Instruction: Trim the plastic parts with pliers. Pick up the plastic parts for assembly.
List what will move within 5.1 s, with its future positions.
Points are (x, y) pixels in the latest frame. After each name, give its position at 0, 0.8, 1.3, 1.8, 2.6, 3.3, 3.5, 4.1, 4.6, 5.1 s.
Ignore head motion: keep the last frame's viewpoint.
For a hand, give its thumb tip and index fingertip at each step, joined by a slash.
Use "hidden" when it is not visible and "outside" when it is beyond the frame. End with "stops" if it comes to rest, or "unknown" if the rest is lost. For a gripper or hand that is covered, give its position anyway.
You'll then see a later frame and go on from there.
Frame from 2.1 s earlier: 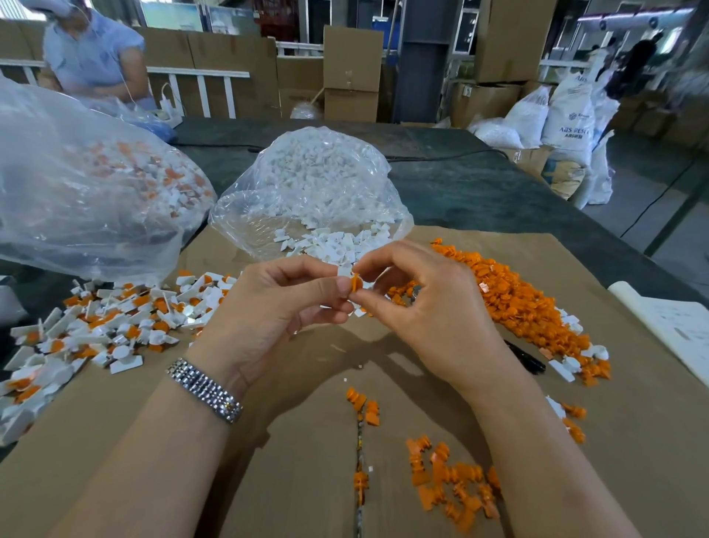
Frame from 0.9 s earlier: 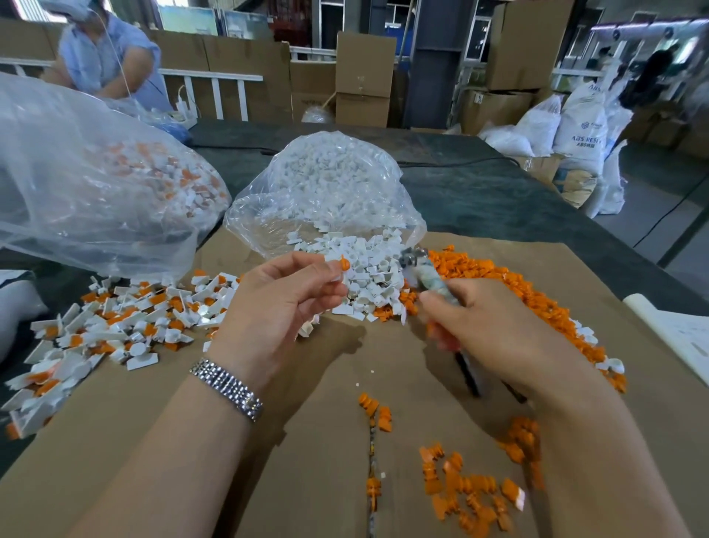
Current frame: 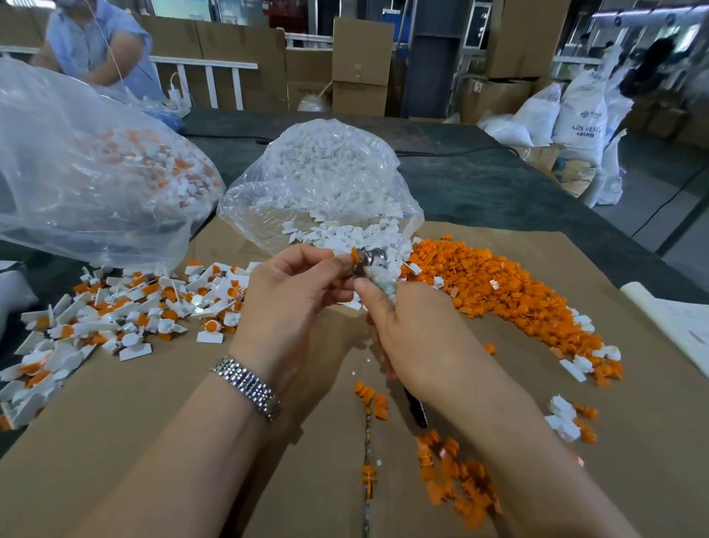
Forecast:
pliers with red and black handles: (390, 316) (478, 279) (484, 307) (550, 326) stops
small white plastic part: hidden hidden hidden hidden (365, 285) (371, 284) (367, 277) (375, 284) (363, 261) (370, 269)
small orange plastic part: hidden hidden hidden hidden (384, 287) (381, 282) (379, 276) (382, 277) (375, 259) (383, 265)
left hand: (349, 262)/(343, 265) (284, 264)/(281, 267) (355, 299)/(365, 272) (367, 320)/(367, 292) (371, 310)/(366, 282) (365, 297)/(373, 258) (368, 288)/(372, 258) (373, 292)/(383, 275) (360, 276)/(371, 258) (369, 272)/(373, 252)
right hand: (352, 274)/(375, 323) (453, 276)/(466, 280) (438, 289)/(464, 272) (416, 297)/(411, 290) (391, 282)/(386, 274) (391, 278)/(385, 276) (389, 272)/(383, 268) (384, 277)/(382, 279) (378, 284)/(374, 238) (376, 279)/(380, 261)

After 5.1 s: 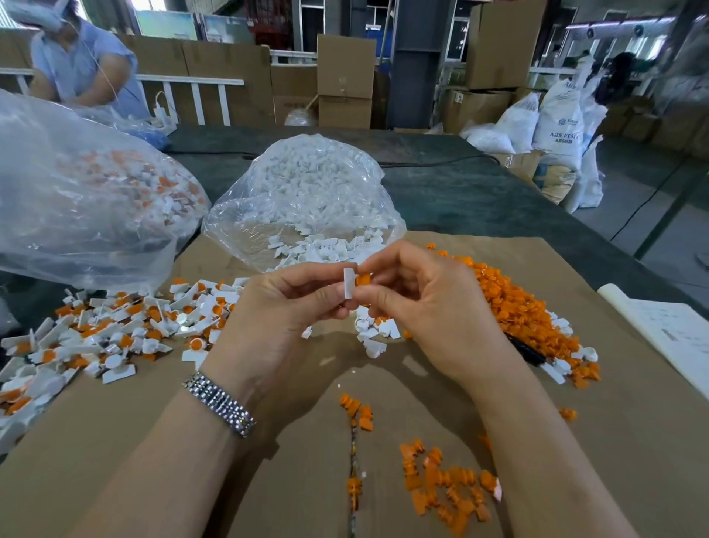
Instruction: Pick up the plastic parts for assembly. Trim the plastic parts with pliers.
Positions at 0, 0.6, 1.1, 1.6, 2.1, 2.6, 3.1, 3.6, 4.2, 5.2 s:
pliers with red and black handles: (516, 344) (516, 344) (516, 344) (516, 344) (516, 344) (516, 344) (454, 331) (442, 306) (385, 334) (408, 321)
small white plastic part: (349, 283) (341, 280) (340, 278) (341, 276) (335, 272) (343, 277) (330, 277) (317, 270) (324, 275) (324, 276)
small orange plastic part: (362, 278) (354, 278) (354, 274) (354, 272) (346, 276) (353, 283) (339, 278) (321, 266) (329, 275) (329, 272)
left hand: (348, 287)/(352, 266) (337, 292)/(352, 273) (336, 288)/(349, 271) (337, 288)/(348, 269) (337, 280)/(341, 273) (346, 284)/(345, 276) (329, 287)/(333, 283) (316, 272)/(317, 270) (326, 279)/(327, 281) (319, 271)/(321, 277)
right hand: (356, 292)/(359, 275) (357, 289)/(354, 271) (354, 286)/(354, 264) (354, 289)/(356, 263) (361, 281)/(356, 265) (361, 284)/(357, 270) (424, 323)/(463, 313) (422, 293)/(422, 313) (355, 318)/(370, 348) (372, 290)/(386, 335)

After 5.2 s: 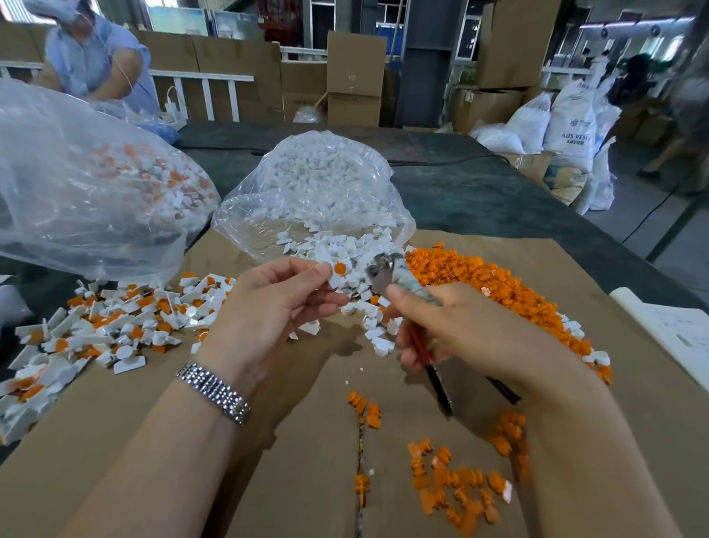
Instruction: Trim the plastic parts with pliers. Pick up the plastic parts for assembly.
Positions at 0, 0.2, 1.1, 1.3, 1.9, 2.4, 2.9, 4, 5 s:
pliers with red and black handles: (421, 318) (451, 310) (535, 354) (535, 354) (535, 354) (535, 354) (535, 354) (535, 354) (425, 307)
small white plastic part: hidden hidden (384, 347) (381, 330) (372, 287) (368, 282) (361, 277) (361, 278) (329, 266)
small orange plastic part: hidden hidden hidden hidden (380, 282) (377, 287) (375, 277) (372, 284) (339, 264)
left hand: (330, 267)/(332, 273) (336, 272)/(329, 278) (401, 348)/(392, 333) (377, 323)/(377, 323) (367, 293)/(368, 281) (366, 303)/(369, 281) (363, 294)/(371, 275) (364, 290)/(366, 284) (339, 268)/(335, 263)
right hand: (384, 287)/(396, 333) (413, 299)/(444, 312) (410, 306)/(416, 306) (398, 288)/(413, 294) (389, 279)/(390, 271) (384, 285)/(376, 280) (381, 297)/(375, 260) (375, 295)/(372, 279) (402, 302)/(397, 315)

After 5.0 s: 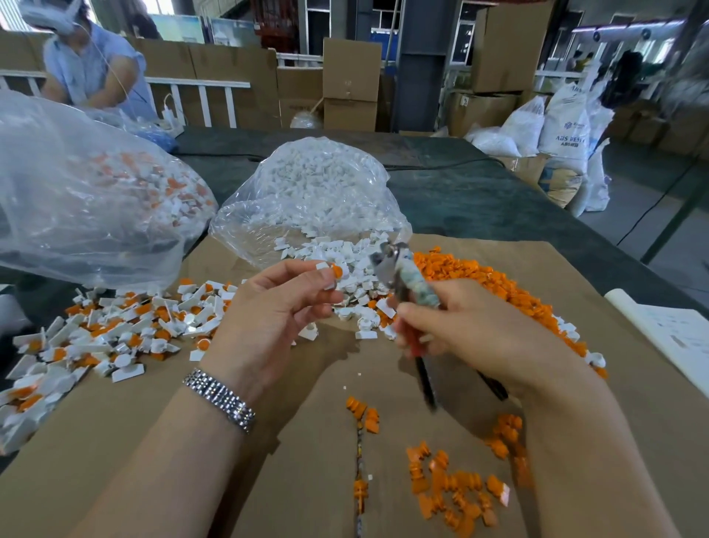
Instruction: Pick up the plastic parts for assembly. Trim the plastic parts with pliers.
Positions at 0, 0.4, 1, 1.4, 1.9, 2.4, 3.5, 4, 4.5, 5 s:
pliers with red and black handles: (421, 313) (393, 329) (382, 338) (390, 333) (389, 340) (378, 339) (469, 329) (516, 352) stops
small white plastic part: hidden hidden hidden hidden hidden hidden hidden (333, 304) (346, 303) (347, 292)
left hand: (335, 275)/(331, 269) (333, 272)/(333, 271) (329, 283)/(328, 283) (334, 276)/(333, 277) (332, 279)/(331, 279) (326, 282)/(325, 282) (322, 319)/(315, 316) (330, 307)/(335, 301) (341, 307)/(343, 297) (345, 292)/(357, 281)
right hand: (399, 308)/(393, 320) (354, 313)/(374, 343) (339, 308)/(366, 344) (356, 313)/(370, 346) (345, 314)/(369, 356) (330, 302)/(369, 344) (421, 306)/(449, 288) (380, 324)/(378, 313) (387, 296)/(390, 300) (379, 277)/(377, 278)

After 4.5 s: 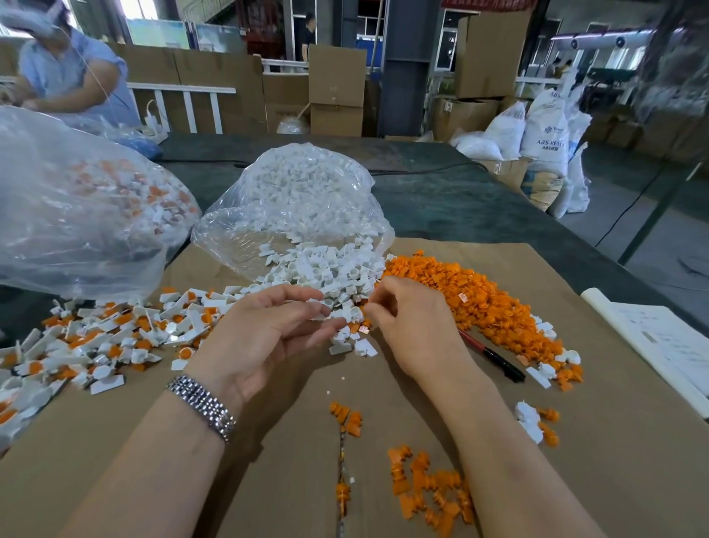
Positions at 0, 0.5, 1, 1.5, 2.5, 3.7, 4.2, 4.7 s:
pliers with red and black handles: (472, 342) (472, 342) (472, 342) (472, 342) (472, 342) (426, 313) (370, 338) (353, 337)
small white plastic part: (327, 308) (326, 297) (335, 296) (330, 288) (326, 281) (310, 279) (308, 275) (299, 274)
small orange plastic part: hidden (348, 285) (343, 288) (340, 281) (336, 289) (318, 278) (318, 277) (306, 272)
left hand: (322, 312)/(324, 302) (324, 298)/(336, 286) (333, 304)/(339, 286) (328, 295)/(334, 278) (327, 292)/(333, 290) (315, 282)/(313, 279) (313, 277)/(311, 279) (300, 275)/(300, 276)
right hand: (368, 300)/(371, 304) (357, 282)/(355, 284) (346, 289)/(346, 290) (340, 291)/(345, 283) (340, 301)/(337, 283) (397, 302)/(405, 324) (339, 321)/(358, 355) (313, 310)/(351, 349)

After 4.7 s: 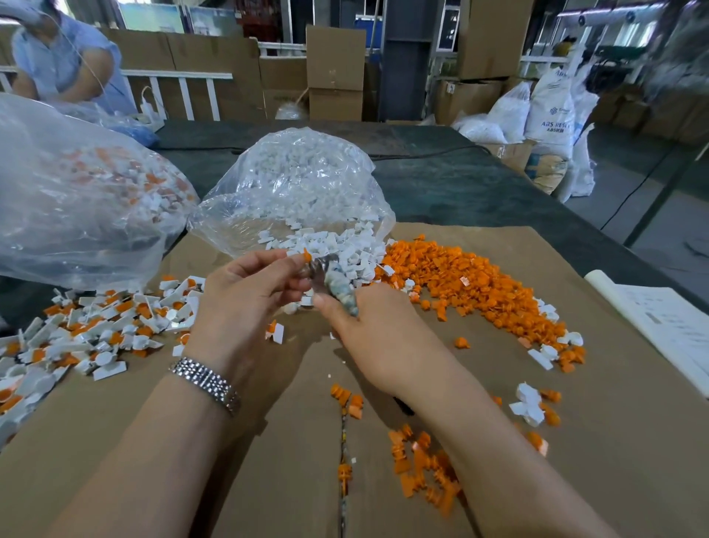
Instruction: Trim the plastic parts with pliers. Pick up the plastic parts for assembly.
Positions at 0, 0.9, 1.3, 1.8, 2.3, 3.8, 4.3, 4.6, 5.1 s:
pliers with red and black handles: (354, 319) (350, 317) (392, 296) (442, 308) (493, 326) (493, 326) (493, 326) (493, 326) (446, 310)
small white plastic part: (299, 257) (305, 262) (278, 266) hidden hidden hidden hidden hidden hidden
small orange plastic part: (307, 256) (314, 262) (286, 266) hidden hidden hidden hidden hidden hidden
small white plastic part: hidden hidden hidden hidden (331, 306) (328, 269) (333, 267) (327, 268) (315, 266)
small orange plastic part: hidden hidden hidden hidden hidden (340, 263) (344, 266) (338, 273) (324, 268)
left hand: (301, 259)/(301, 260) (304, 269)/(307, 271) (271, 255)/(280, 258) (348, 305)/(339, 307) (336, 303)/(333, 298) (328, 279)/(338, 256) (325, 266)/(333, 265) (333, 282)/(326, 276) (320, 275)/(309, 264)
right hand: (314, 293)/(353, 332) (314, 285)/(353, 330) (357, 266)/(381, 308) (404, 301)/(443, 292) (359, 304)/(366, 297) (337, 282)/(346, 260) (343, 280)/(342, 258) (338, 282)/(334, 264) (430, 316)/(454, 300)

